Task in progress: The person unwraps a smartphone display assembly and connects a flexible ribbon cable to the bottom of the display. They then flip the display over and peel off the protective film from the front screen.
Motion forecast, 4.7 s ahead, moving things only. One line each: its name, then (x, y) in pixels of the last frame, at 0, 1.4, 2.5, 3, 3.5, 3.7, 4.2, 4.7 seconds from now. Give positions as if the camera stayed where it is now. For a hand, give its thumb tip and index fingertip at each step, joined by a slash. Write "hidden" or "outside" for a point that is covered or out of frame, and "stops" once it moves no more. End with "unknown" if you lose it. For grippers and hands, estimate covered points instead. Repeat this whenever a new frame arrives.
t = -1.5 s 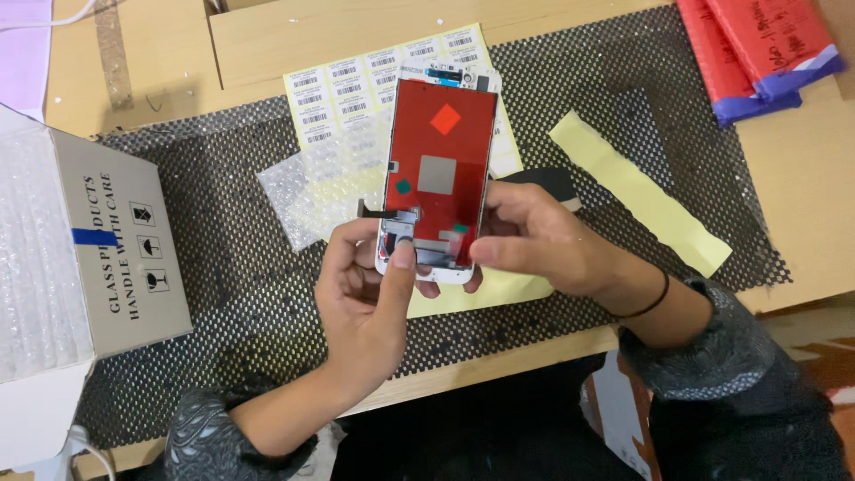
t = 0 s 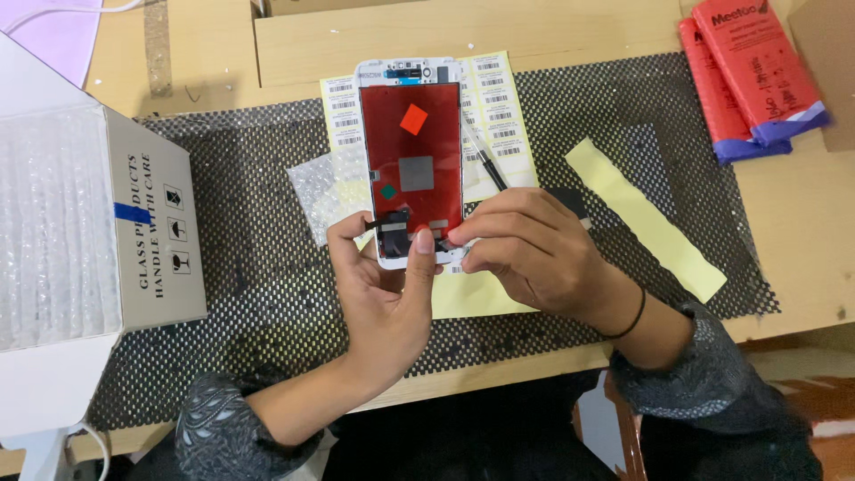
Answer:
smartphone display assembly with red backing and ribbon cables: (413, 163) (399, 153) (410, 156) (409, 159) (413, 166) (414, 166) (465, 171) (537, 150)
left hand: (425, 239)/(382, 226) (416, 236)/(375, 216) (423, 245)/(382, 224) (420, 246)/(382, 223) (425, 246)/(382, 233) (428, 252)/(381, 231) (470, 287)/(431, 238) (468, 289)/(462, 215)
right hand: (474, 263)/(471, 258) (460, 286)/(443, 286) (465, 310)/(445, 308) (467, 315)/(450, 308) (484, 336)/(455, 319) (494, 350)/(476, 325) (488, 245)/(469, 204) (520, 223)/(513, 197)

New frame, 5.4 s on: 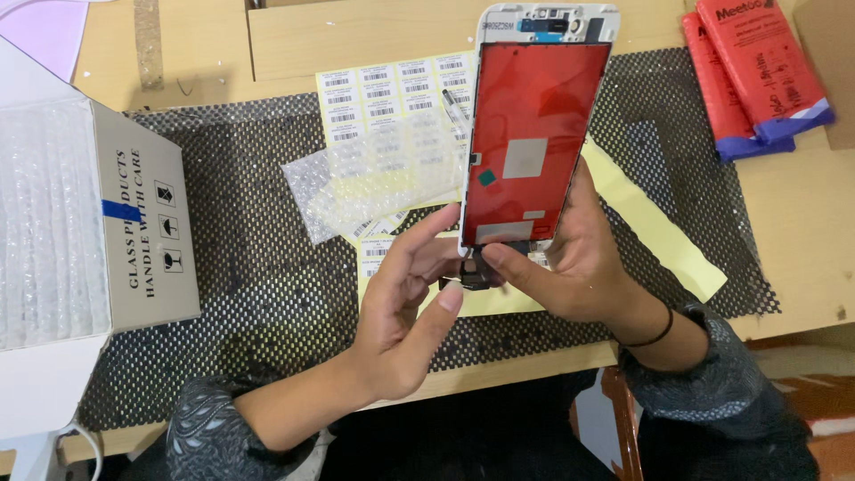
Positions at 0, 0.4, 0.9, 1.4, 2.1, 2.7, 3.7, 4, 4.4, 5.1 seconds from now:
left hand: (455, 290)/(454, 210) (468, 286)/(486, 282) (478, 299)/(485, 295) (488, 311)/(455, 277) (453, 270)/(456, 266) (465, 305)/(474, 286) (501, 294)/(468, 273) (484, 280)/(467, 263) (467, 276)/(471, 271) (465, 278)/(472, 272)
right hand: (490, 249)/(527, 153) (491, 250)/(529, 146) (491, 253)/(528, 149) (490, 257)/(526, 154) (497, 243)/(526, 139) (506, 238)/(535, 147) (499, 238)/(528, 142) (498, 236)/(525, 142) (497, 238)/(520, 151) (495, 271)/(532, 139)

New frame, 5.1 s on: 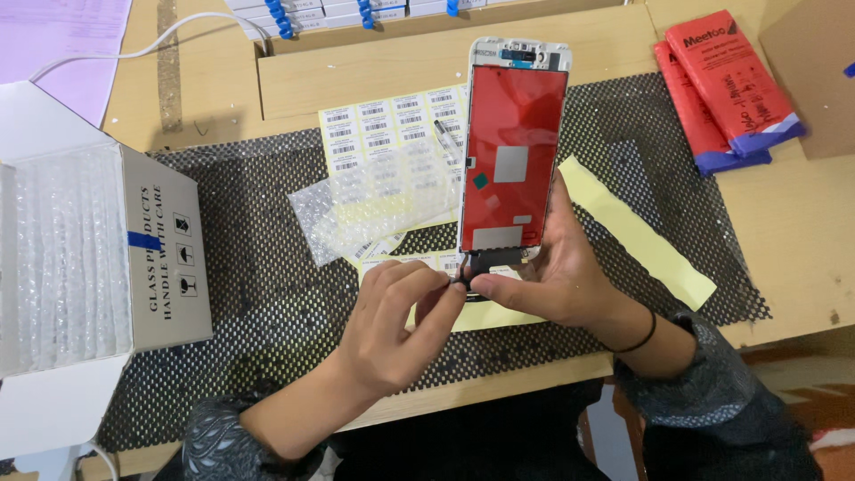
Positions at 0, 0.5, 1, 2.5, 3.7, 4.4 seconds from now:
smartphone display assembly with red backing and ribbon cables: (513, 152) (515, 150) (501, 168) (520, 152) (553, 136) (546, 147)
left hand: (451, 293)/(455, 286) (430, 310)/(444, 279) (462, 286)/(442, 278) (434, 306)/(465, 297) (416, 267)/(416, 274) (452, 284)/(442, 281)
right hand: (477, 284)/(505, 164) (474, 274)/(512, 154) (462, 281)/(494, 186) (474, 281)/(506, 164) (483, 254)/(541, 145) (475, 268)/(545, 151)

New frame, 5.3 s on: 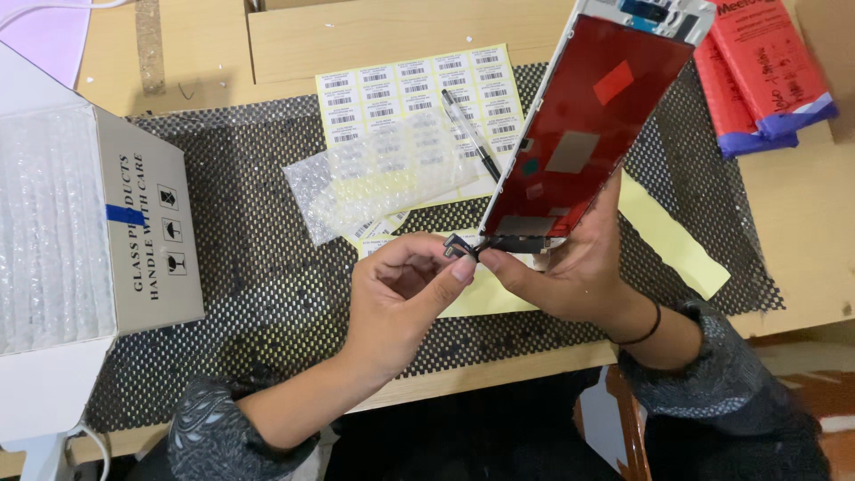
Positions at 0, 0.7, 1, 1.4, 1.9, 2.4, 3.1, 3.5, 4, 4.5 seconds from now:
smartphone display assembly with red backing and ribbon cables: (583, 127) (588, 129) (597, 131) (600, 130) (602, 131) (609, 131) (594, 159) (597, 177) (588, 160) (567, 126)
left hand: (466, 269)/(458, 262) (466, 278)/(457, 270) (463, 274)/(457, 264) (465, 276)/(459, 270) (467, 280)/(462, 272) (468, 286)/(462, 275) (470, 291)/(461, 275) (475, 292)/(463, 281) (463, 272)/(454, 272) (455, 253)/(447, 256)
right hand: (489, 252)/(574, 136) (487, 251)/(585, 134) (489, 257)/(592, 143) (492, 255)/(596, 143) (492, 258)/(596, 140) (494, 256)/(614, 138) (500, 262)/(533, 238) (493, 277)/(606, 166) (495, 261)/(619, 162) (478, 238)/(567, 133)

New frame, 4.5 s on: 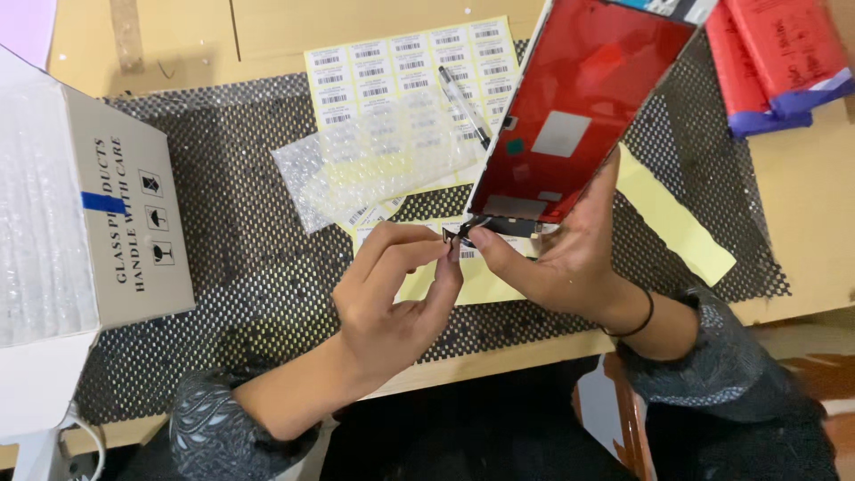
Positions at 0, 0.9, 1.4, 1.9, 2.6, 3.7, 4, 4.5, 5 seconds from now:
smartphone display assembly with red backing and ribbon cables: (572, 110) (509, 125) (505, 132) (477, 160) (482, 158) (491, 149) stops
left hand: (451, 247)/(443, 251) (435, 242)/(440, 239) (465, 256)/(410, 192) (447, 245)/(413, 225) (431, 241)/(422, 230) (439, 245)/(453, 240) (438, 240)/(450, 238) (443, 245)/(449, 240) (435, 240)/(446, 238)
right hand: (476, 230)/(571, 118) (467, 256)/(501, 137) (471, 260)/(499, 147) (461, 268)/(476, 173) (471, 249)/(485, 168) (475, 232)/(492, 159) (479, 227)/(499, 154) stops

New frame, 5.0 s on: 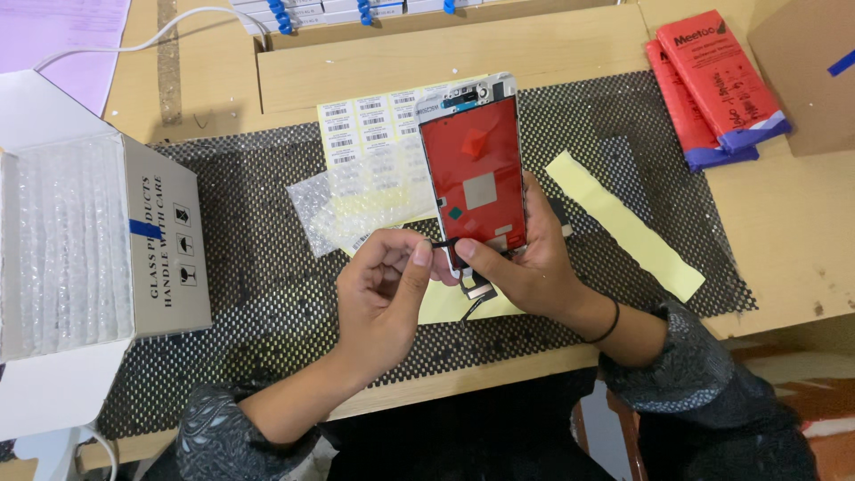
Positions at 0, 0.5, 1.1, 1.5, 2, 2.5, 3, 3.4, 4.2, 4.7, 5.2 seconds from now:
smartphone display assembly with red backing and ribbon cables: (474, 176) (460, 182) (457, 181) (461, 181) (452, 189) (453, 191) (465, 193) (459, 200) (467, 200) stops
left hand: (425, 251)/(435, 250) (444, 257)/(444, 233) (421, 257)/(442, 228) (444, 280)/(449, 229) (441, 267)/(444, 247) (440, 265)/(446, 250) (407, 270)/(455, 251) (437, 263)/(446, 258) (428, 263)/(445, 254) (438, 261)/(445, 248) (436, 260)/(444, 251)
right hand: (466, 247)/(479, 183) (462, 251)/(466, 189) (465, 297)/(455, 204) (457, 269)/(461, 193) (460, 276)/(466, 203) (463, 270)/(460, 206) (465, 258)/(460, 200) (460, 267)/(456, 216) (474, 243)/(458, 212) (469, 255)/(461, 221) (461, 253)/(455, 220)

